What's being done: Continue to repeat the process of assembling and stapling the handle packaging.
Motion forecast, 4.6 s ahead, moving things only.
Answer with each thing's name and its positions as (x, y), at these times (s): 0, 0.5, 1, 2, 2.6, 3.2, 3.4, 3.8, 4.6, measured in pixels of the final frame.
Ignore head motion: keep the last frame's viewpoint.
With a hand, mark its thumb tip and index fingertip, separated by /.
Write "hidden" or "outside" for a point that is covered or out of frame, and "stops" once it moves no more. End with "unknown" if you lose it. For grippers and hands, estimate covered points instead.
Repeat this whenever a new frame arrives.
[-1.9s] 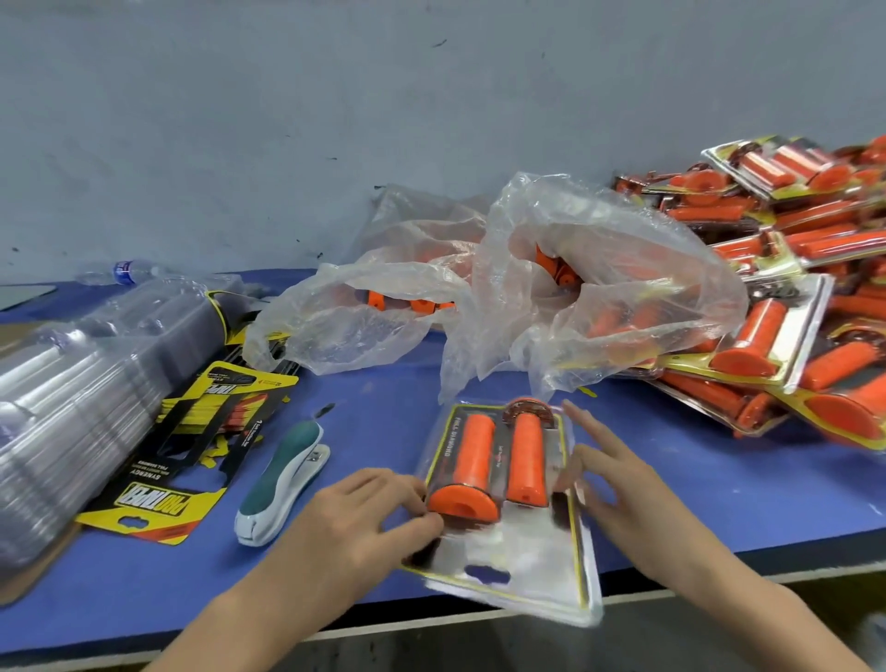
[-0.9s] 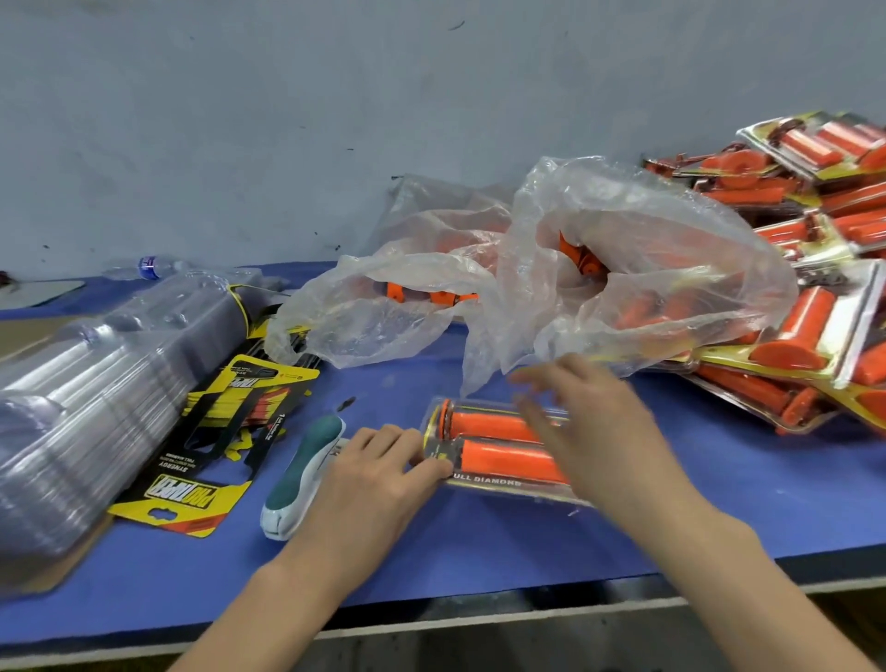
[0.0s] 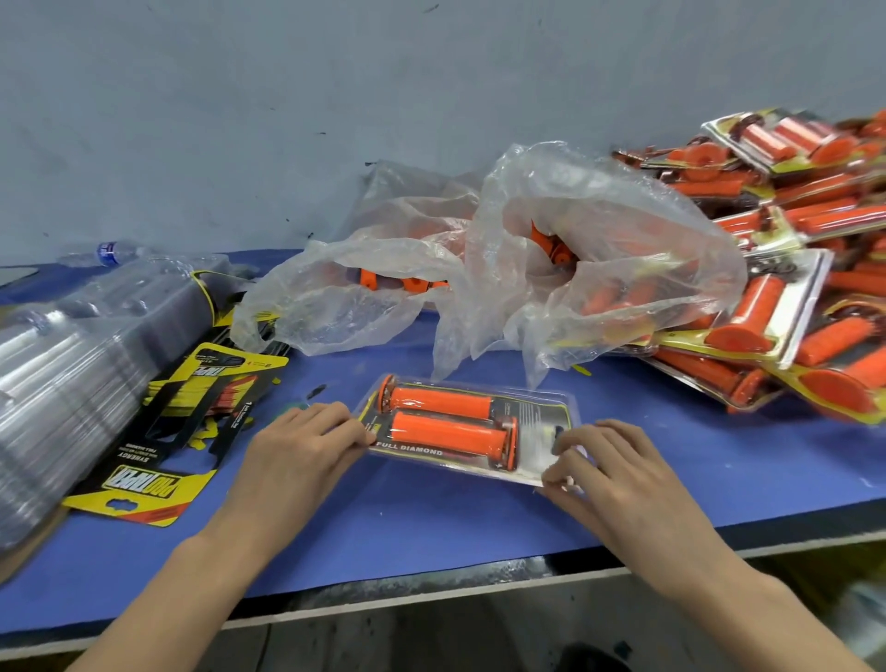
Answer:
blister pack of orange grips: (465, 431) (441, 421) (432, 415) (429, 417) (434, 416) (445, 392) (475, 379) (507, 435) outside
teal and white stapler: (287, 418) (278, 445) (358, 529) (431, 516) (410, 513) (243, 467) stops
left hand: (366, 438)/(353, 444) (295, 452)/(265, 447) (379, 455)/(386, 534) (472, 451)/(473, 515) (449, 446)/(450, 518) (419, 421)/(402, 403) (402, 356)/(380, 397) (379, 321)/(468, 380) (870, 23)/(851, 60)
right hand: (554, 470)/(567, 478) (542, 476)/(535, 474) (515, 476)/(508, 475) (487, 495)/(482, 456) (473, 490)/(464, 440) (482, 370)/(484, 368) (529, 228)/(591, 121) (629, 355)/(548, 381) outside

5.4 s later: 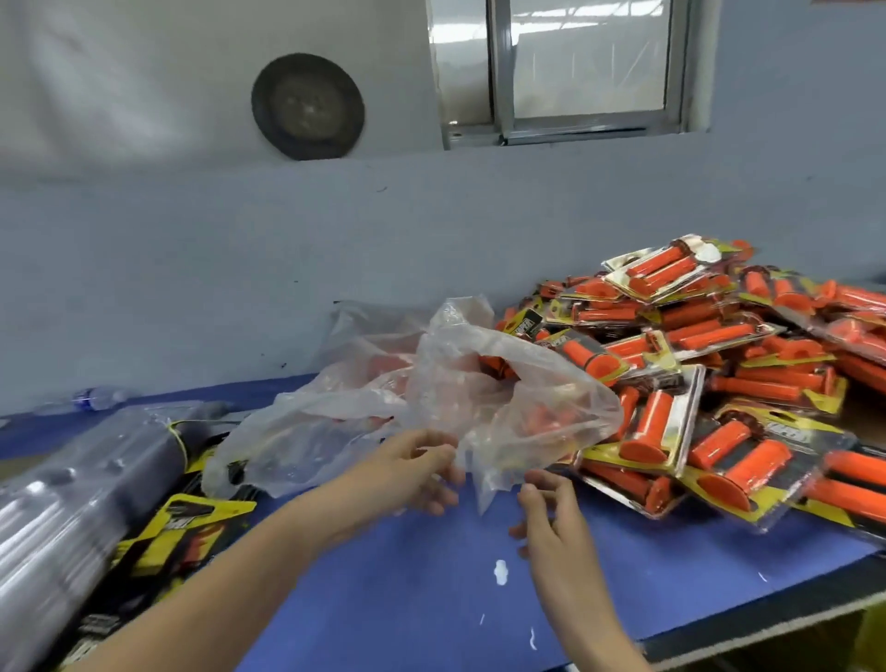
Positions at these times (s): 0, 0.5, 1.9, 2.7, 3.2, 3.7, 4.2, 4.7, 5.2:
clear plastic clamshell: hidden outside outside outside outside (357, 521) (428, 589) (428, 589) (427, 570)
left hand: (450, 451)/(460, 448) (18, 549)/(3, 541) outside outside outside (218, 495)/(242, 489) (283, 522)/(274, 513) (175, 583)/(163, 575) (152, 556)/(156, 541)
right hand: (524, 487)/(516, 479) (386, 555)/(383, 545) (313, 545)/(289, 547) outside (61, 404)/(126, 387) (485, 487)/(479, 477) (517, 627)/(513, 642) (478, 625)/(470, 637) (500, 603)/(491, 604)

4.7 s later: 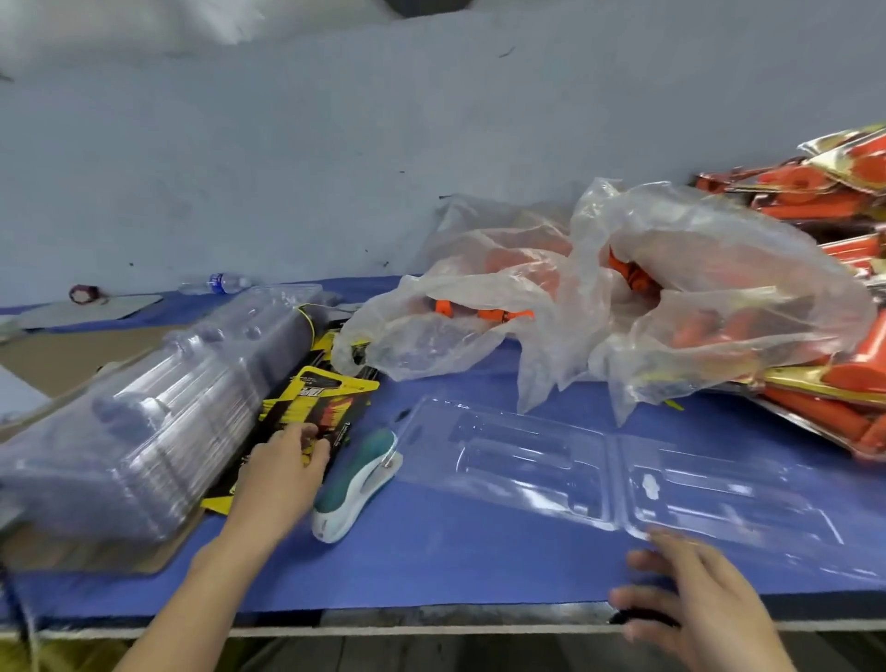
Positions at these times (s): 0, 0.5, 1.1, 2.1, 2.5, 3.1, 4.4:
black and yellow insert card: (298, 430) (310, 417) (451, 397) (485, 457) (479, 469) (494, 480) (498, 477)
left hand: (324, 439)/(311, 431) (305, 412)/(305, 400) (416, 337)/(424, 361) (572, 489)/(573, 457) (586, 486)/(580, 430) (531, 435)/(530, 412) (447, 452)/(449, 433)
right hand: (648, 534)/(639, 544) (674, 518)/(664, 517) (699, 521)/(697, 612) (598, 460)/(582, 425) (599, 462)/(583, 452) (608, 464)/(587, 455) (701, 560)/(699, 497)

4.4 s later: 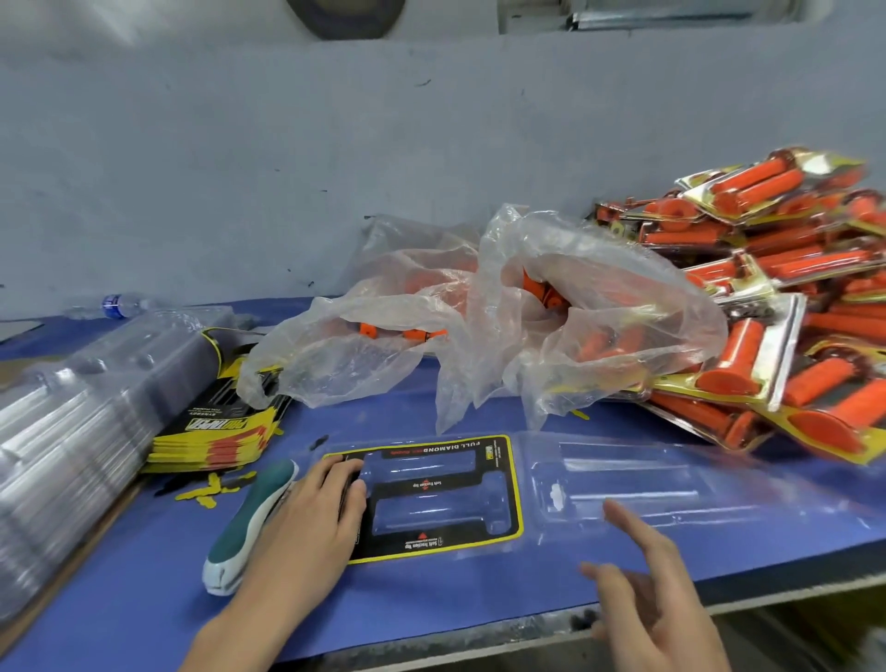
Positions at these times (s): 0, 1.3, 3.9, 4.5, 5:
orange rubber handle grip: hidden hidden hidden (418, 365) (468, 386)
left hand: (358, 478)/(363, 458) (363, 481)/(356, 460) (445, 337)/(442, 346) (377, 377)/(393, 323) (425, 399)/(431, 379)
right hand: (593, 564)/(587, 503) (519, 551)/(519, 528) (471, 360)/(453, 338) (437, 396)/(435, 343) (479, 427)/(482, 391)

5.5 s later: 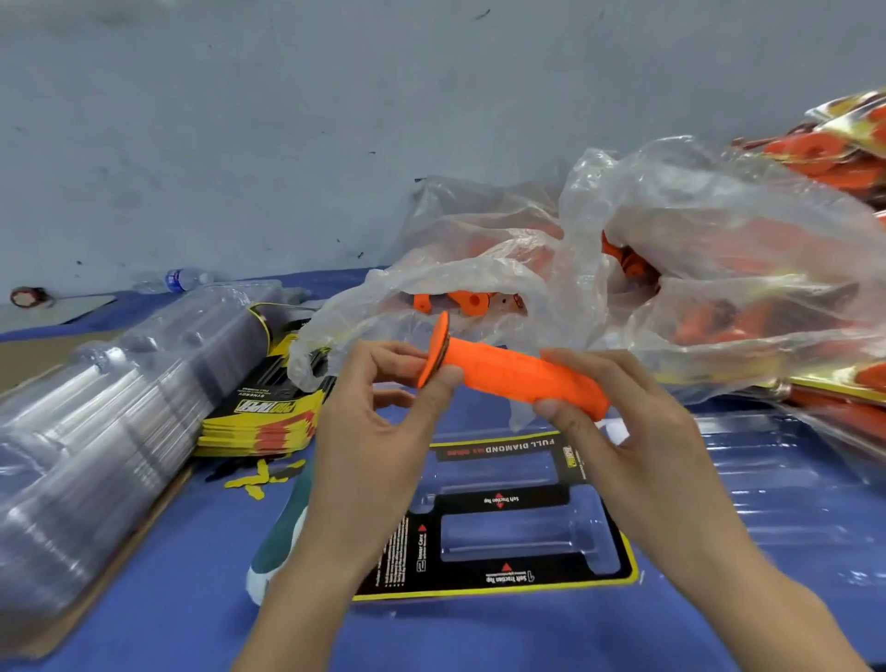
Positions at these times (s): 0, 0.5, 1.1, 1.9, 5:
orange rubber handle grip: (512, 374) (462, 439) (478, 464) (509, 470) (509, 470)
left hand: (451, 366)/(428, 372) (404, 418)/(399, 443) (420, 432)/(412, 458) (416, 401)/(409, 440) unknown
right hand: (541, 398)/(538, 356) (567, 416)/(552, 393) (559, 442)/(547, 427) (564, 400)/(543, 392) unknown

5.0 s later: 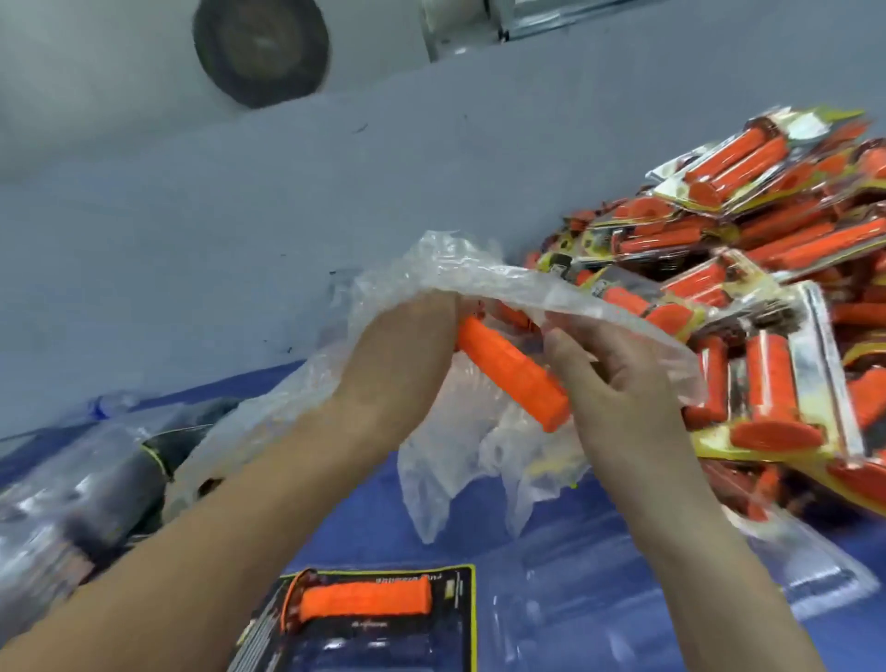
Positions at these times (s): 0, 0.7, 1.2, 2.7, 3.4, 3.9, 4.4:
orange rubber handle grip: hidden (302, 600) (267, 472) (295, 573) (367, 647) outside outside

